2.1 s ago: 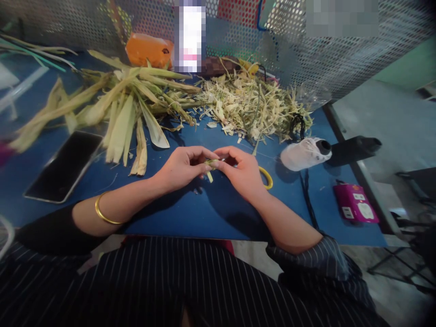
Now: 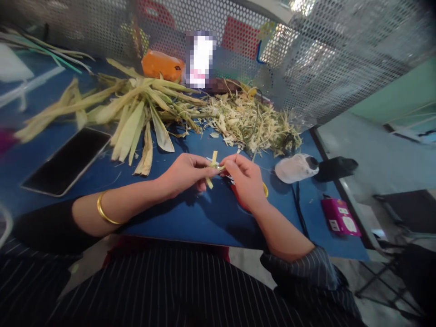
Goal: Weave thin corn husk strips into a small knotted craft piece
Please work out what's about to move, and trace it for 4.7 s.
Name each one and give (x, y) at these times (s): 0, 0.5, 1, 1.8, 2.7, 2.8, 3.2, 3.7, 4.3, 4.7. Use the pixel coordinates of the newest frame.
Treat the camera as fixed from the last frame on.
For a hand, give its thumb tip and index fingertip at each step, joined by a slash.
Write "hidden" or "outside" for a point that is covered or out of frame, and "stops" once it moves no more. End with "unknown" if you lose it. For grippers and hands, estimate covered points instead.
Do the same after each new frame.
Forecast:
small cross-shaped craft piece of thin corn husk strips: (214, 167) (215, 169) (215, 161) (213, 164) (214, 162) (214, 163) (214, 166) (216, 177) (216, 180) (222, 185)
left hand: (222, 173)/(218, 177) (223, 173)/(217, 181) (219, 167)/(213, 172) (217, 167)/(217, 168) (218, 166)/(214, 166) (217, 166)/(213, 167) (220, 159)/(219, 169) (225, 177)/(224, 181) (223, 183)/(216, 190) (231, 185)/(212, 197)
right hand: (223, 162)/(221, 168) (229, 160)/(228, 166) (208, 180)/(199, 174) (202, 193)/(199, 196) (219, 177)/(229, 193) (219, 179)/(229, 195) (230, 158)/(226, 165) (227, 162)/(229, 169) (214, 173)/(215, 174) (225, 165)/(226, 169)

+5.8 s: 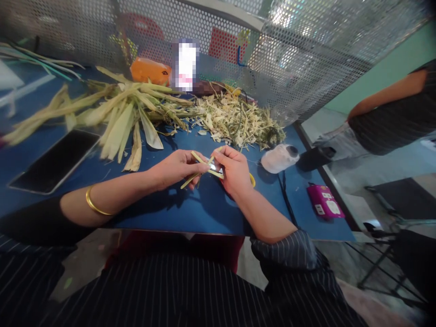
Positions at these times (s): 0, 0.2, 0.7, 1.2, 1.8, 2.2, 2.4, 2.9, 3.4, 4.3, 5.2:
small cross-shaped craft piece of thin corn husk strips: (206, 167) (203, 160) (200, 155) (198, 153) (199, 155) (202, 169) (201, 176) (205, 167) (203, 150) (198, 150) (202, 164)
left hand: (213, 167)/(209, 171) (206, 156)/(206, 162) (201, 156)/(206, 155) (202, 148)/(206, 153) (205, 157)/(203, 158) (209, 164)/(200, 176) (209, 171)/(203, 182) (211, 167)/(210, 171) (209, 155)/(208, 148) (203, 150)/(205, 143) (209, 161)/(205, 168)
right hand: (212, 152)/(215, 159) (216, 147)/(212, 152) (201, 164)/(196, 166) (207, 154)/(208, 157) (207, 158)/(213, 170) (211, 153)/(209, 152) (202, 160)/(203, 163) (221, 149)/(218, 151) (194, 163)/(194, 175) (208, 161)/(211, 162) (210, 155)/(209, 159)

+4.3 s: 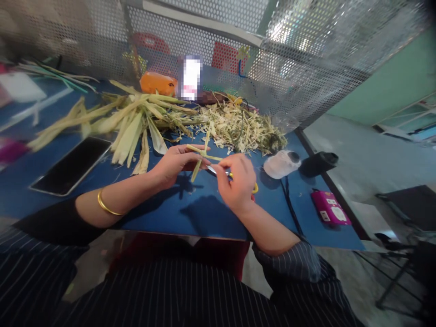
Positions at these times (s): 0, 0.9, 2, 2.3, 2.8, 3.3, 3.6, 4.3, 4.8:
small cross-shaped craft piece of thin corn husk strips: (203, 155) (207, 169) (207, 177) (205, 162) (205, 170) (204, 162) stops
left hand: (207, 156)/(209, 149) (213, 166)/(210, 173) (213, 178)/(204, 187) (209, 155)/(209, 166) (212, 168)/(211, 172) (209, 163)/(210, 163) (206, 164)/(208, 165) (207, 161)/(211, 162) (209, 163)/(208, 164)
right hand: (212, 166)/(215, 167) (214, 160)/(213, 164) (210, 164)/(212, 167) (230, 146)/(222, 151) (219, 153)/(217, 161) (205, 166)/(210, 175) (205, 172)/(208, 179) (206, 167)/(204, 174) (206, 167)/(204, 176)

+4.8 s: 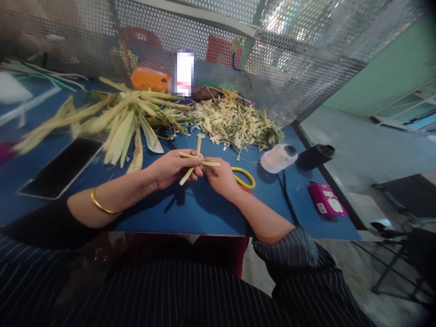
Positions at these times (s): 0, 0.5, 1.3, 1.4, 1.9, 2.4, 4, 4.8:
small cross-shaped craft piece of thin corn husk strips: (198, 162) (197, 160) (224, 148) (221, 149) (218, 152) (216, 154) (214, 156) hidden
right hand: (201, 164)/(200, 173) (198, 166)/(196, 170) (222, 147)/(228, 135) (218, 149)/(222, 138) (214, 154)/(214, 147) (212, 156)/(211, 149) (210, 158)/(209, 153) (208, 159)/(205, 157)

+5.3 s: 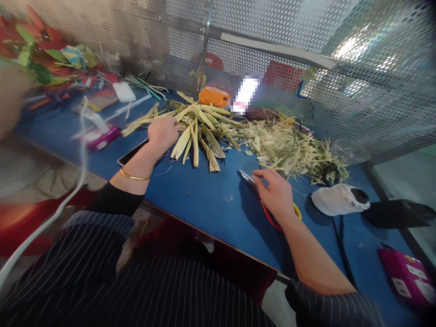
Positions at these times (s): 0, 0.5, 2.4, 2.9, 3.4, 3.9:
wide pale green corn husk leaf: hidden hidden hidden (279, 178) (286, 175) (274, 167)
left hand: (178, 126)/(179, 127) (165, 121)/(162, 119) unknown
right hand: (255, 176)/(252, 175) (253, 177)/(250, 176) (258, 174)/(254, 171) (279, 171)/(280, 171) (287, 172)/(284, 160) (286, 171)/(283, 171)

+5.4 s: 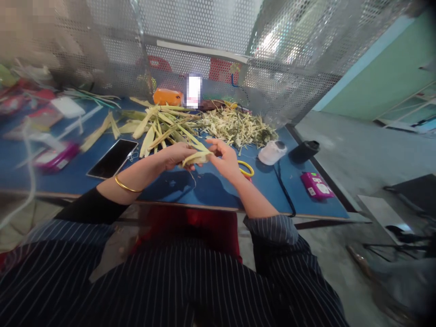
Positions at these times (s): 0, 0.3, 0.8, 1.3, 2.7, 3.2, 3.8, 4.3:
scissors with red and yellow handles: (234, 167) (234, 167) (234, 167) (234, 167) (207, 174) (205, 171) (202, 169) (200, 167)
wide pale green corn husk leaf: (202, 154) (206, 155) (209, 156) (200, 156) (183, 141) (186, 144) (186, 144) (187, 148)
left hand: (203, 158)/(202, 162) (206, 157)/(199, 163) (207, 160)/(198, 167) (200, 145)/(198, 160) (176, 133)/(191, 141) (183, 140)/(193, 146) (187, 144)/(191, 155) (187, 144)/(186, 159)
right hand: (209, 155)/(206, 142) (215, 151)/(217, 146) (212, 147)/(214, 143) (193, 151)/(195, 155) (220, 186)/(205, 177) (211, 179)/(203, 174) (201, 171)/(201, 178) (201, 167)/(196, 175)

